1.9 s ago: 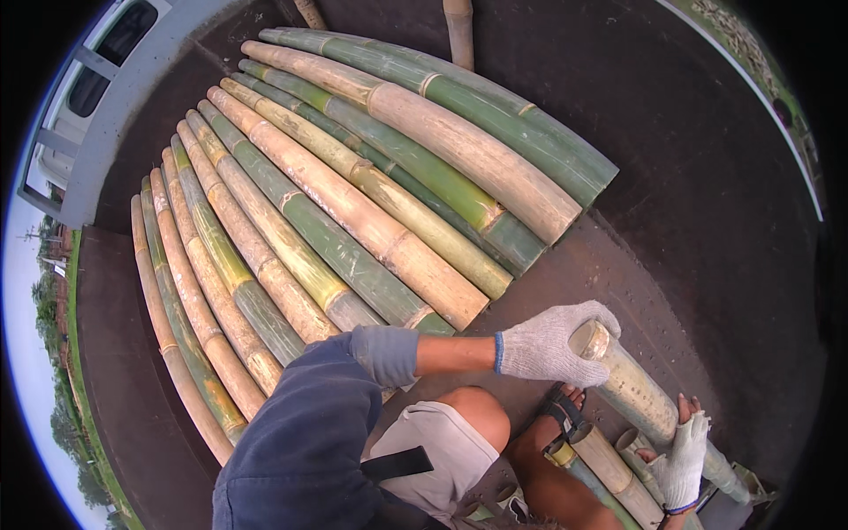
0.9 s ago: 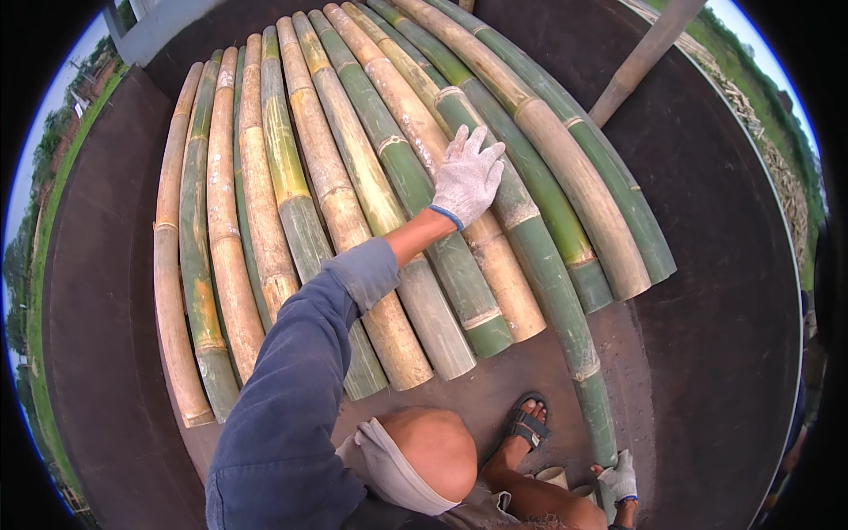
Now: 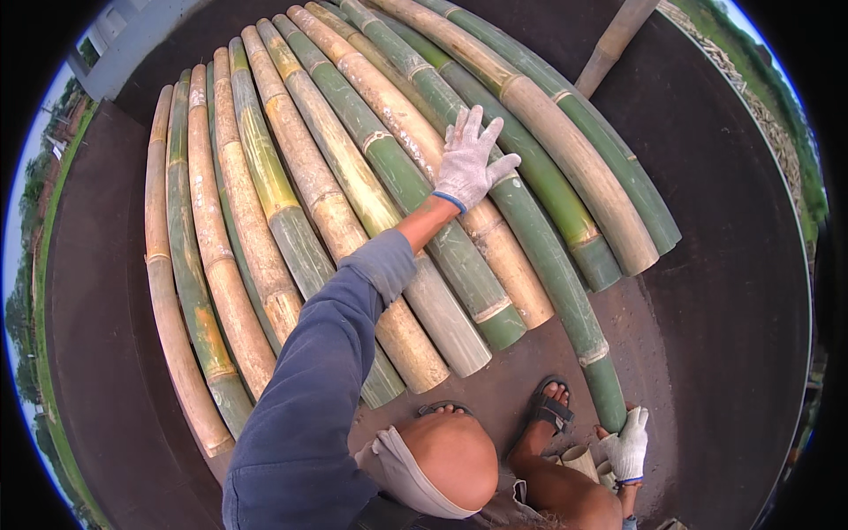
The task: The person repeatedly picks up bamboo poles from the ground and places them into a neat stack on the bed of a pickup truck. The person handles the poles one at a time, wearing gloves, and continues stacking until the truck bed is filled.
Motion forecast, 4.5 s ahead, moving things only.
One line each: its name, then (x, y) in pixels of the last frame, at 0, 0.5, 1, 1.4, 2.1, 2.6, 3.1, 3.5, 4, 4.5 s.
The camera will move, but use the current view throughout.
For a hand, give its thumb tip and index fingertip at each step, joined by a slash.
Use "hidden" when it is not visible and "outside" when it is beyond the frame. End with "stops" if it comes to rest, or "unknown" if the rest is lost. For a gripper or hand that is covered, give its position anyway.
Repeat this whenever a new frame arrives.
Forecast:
green bamboo pole with pale scuffs: (527, 228) (517, 183) (513, 158) (506, 149) stops
thick tan bamboo pole: outside outside outside outside outside (592, 372) (529, 286) (523, 292) (505, 260) (510, 220)
left hand: (518, 162)/(493, 117) (502, 147)/(474, 110) (495, 134)/(468, 97) (563, 352)/(592, 344) (559, 463)/(589, 434) (452, 236)/(513, 211) (521, 336)/(571, 305) (516, 251)/(526, 194) (462, 116)/(452, 95) (500, 141)/(476, 109)
right hand: (599, 432)/(628, 404) (647, 344)/(649, 340) (605, 275)/(615, 274) (562, 489)/(593, 476) (574, 528)/(620, 510) (566, 456)/(604, 431) (570, 495)/(605, 457) (573, 452)/(603, 419) (578, 477)/(616, 431) (580, 343)/(612, 306)

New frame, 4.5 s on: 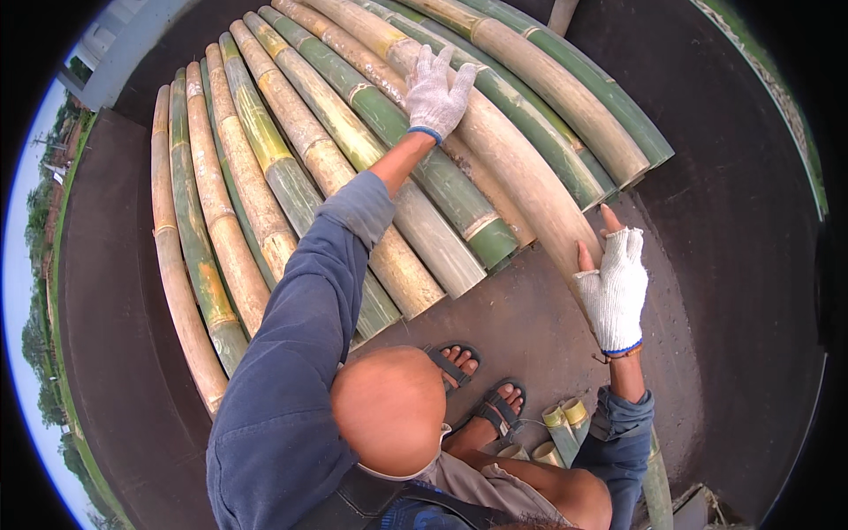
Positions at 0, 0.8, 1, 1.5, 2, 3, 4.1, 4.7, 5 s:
thick tan bamboo pole: (484, 130) (452, 107) (451, 102) (438, 98) (436, 84) stops
thick grey-green bamboo pole: (657, 484) (657, 484) (657, 484) (657, 484) (647, 460) (544, 363) (487, 203) (492, 206) (455, 177)
left hand: (472, 73)/(447, 50) (433, 81)/(423, 58) (438, 71)/(426, 50) (439, 87)/(430, 66) (452, 92)/(436, 69) (508, 335)/(562, 321) (386, 75)/(390, 56) (387, 70)/(370, 47) (468, 134)/(423, 95)
right hand: (580, 257)/(607, 212) (601, 210)/(615, 197) (611, 201)/(600, 187) (584, 190)/(588, 190) (630, 403)/(657, 382) (543, 400)/(572, 340) (581, 407)/(626, 353) (605, 452)/(644, 408) (563, 286)/(593, 249)

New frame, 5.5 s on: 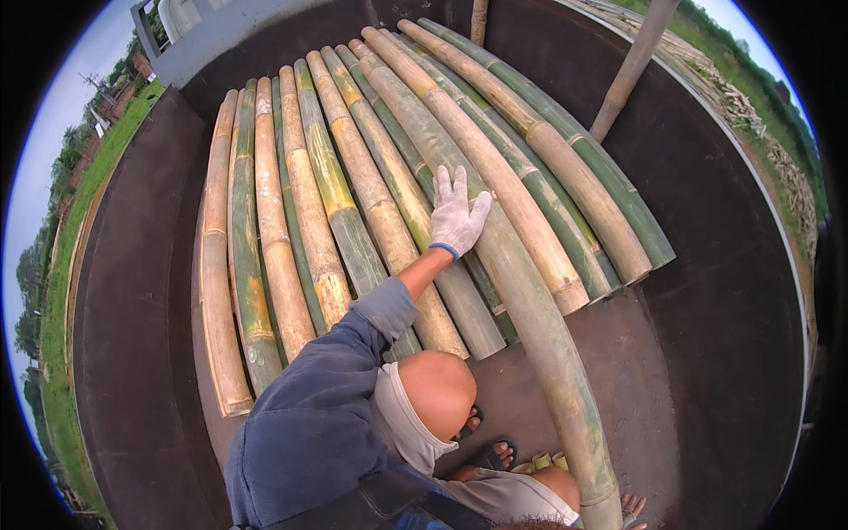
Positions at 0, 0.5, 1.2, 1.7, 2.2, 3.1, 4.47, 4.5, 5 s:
thick grey-green bamboo pole: (510, 265) (470, 205) (460, 173) stops
green bamboo pole with yellow tip and band: (584, 526) (584, 526) (584, 526) outside (553, 471) (430, 248) (554, 170) (548, 163) (539, 141)
left hand: (487, 197)/(457, 168) (458, 152)/(426, 138) (561, 376)/(577, 364) (565, 511)/(580, 485) (481, 385)/(503, 371) (439, 237)/(408, 195) (424, 230)/(408, 198) (423, 230)/(408, 197) (415, 209)/(404, 182)
right hand: (645, 506)/(634, 502) (585, 336)/(595, 311) (566, 480)/(588, 480) outside outside (506, 400)/(543, 362) (684, 323)/(677, 320) (674, 302)/(670, 305) (598, 398)/(622, 401)

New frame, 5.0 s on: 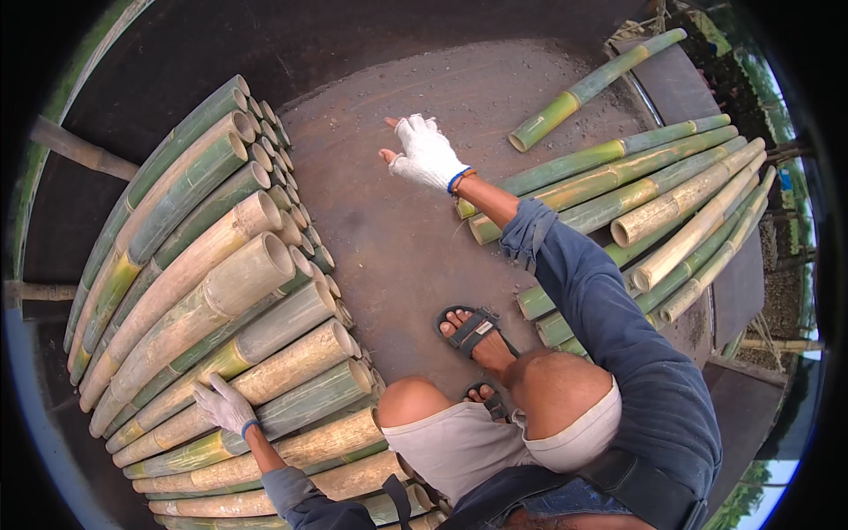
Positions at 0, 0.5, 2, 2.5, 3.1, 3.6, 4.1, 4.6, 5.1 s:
green and yellow bamboo pole: (596, 82) (585, 91) (282, 387) (264, 365) (251, 354) (229, 330) (196, 351) (189, 344) (189, 344)
left hand: (213, 374)/(193, 383) (204, 382)/(184, 390) (254, 370)/(220, 357) (213, 367)/(185, 383) (228, 344)/(196, 371) (196, 356)/(175, 372) (184, 367)/(166, 378) (523, 260)/(521, 228) (615, 260)/(601, 226)
right hand: (388, 154)/(396, 123) (543, 135)/(529, 117) (376, 281)/(323, 259) (424, 259)/(395, 208) (485, 222)/(467, 182) (352, 241)/(344, 187) (266, 248)/(272, 219) (546, 208)/(559, 182) (655, 256)/(668, 243)

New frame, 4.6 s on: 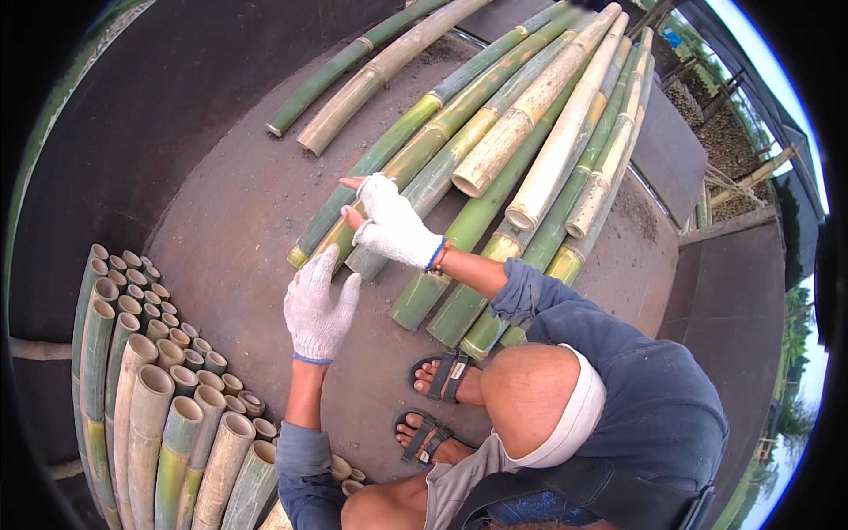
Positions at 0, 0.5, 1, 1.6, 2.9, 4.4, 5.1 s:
mottled tan bamboo pole: (537, 99) (549, 97) (380, 295) (234, 463) (192, 485) (178, 498) (178, 498)
pale cream bamboo pole: (570, 130) (570, 130) (570, 130) hidden hidden (595, 123) (494, 184)
left hand: (353, 281)/(331, 252) (480, 215)/(447, 189) (263, 504)/(221, 475) (268, 481)/(216, 467) (231, 498)/(213, 514) (506, 250)/(471, 208) (370, 480)/(321, 462)
right hand: (345, 216)/(347, 182) (522, 183)/(531, 159) (501, 184)/(468, 136) (412, 274)/(335, 243) (225, 328)/(221, 309) (540, 214)/(551, 179) (566, 161)/(558, 118)

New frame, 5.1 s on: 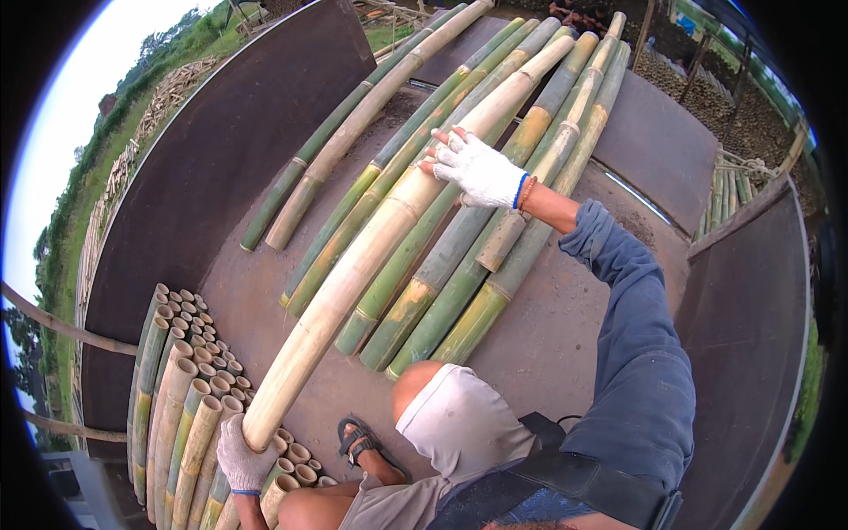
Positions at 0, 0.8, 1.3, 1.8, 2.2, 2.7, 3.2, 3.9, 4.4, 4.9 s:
pale cream bamboo pole: (378, 238) (250, 462) (244, 492) (229, 464) (218, 472) (209, 484) stops
slim green and cream bamboo pole: (563, 143) (563, 143) (563, 143) (563, 143) (563, 143) (563, 143) (563, 143) (476, 245) (303, 414) (275, 415)
left hand: (274, 441)/(244, 416) (287, 448)/(242, 433) (282, 476)/(253, 457) (226, 480)/(215, 496) (225, 474)/(219, 490) (234, 479)/(221, 493) (221, 484)/(214, 501) (366, 395)/(347, 364) (247, 489)/(225, 478) (270, 452)/(232, 438)
right hand: (460, 198)/(423, 164) (286, 413)/(251, 402) (368, 364)/(338, 337) (236, 419)/(216, 412) (293, 294)/(305, 301) (227, 407)/(233, 392) (412, 291)/(389, 266) (406, 355)/(362, 332) (396, 343)/(358, 324) (407, 309)/(364, 283)

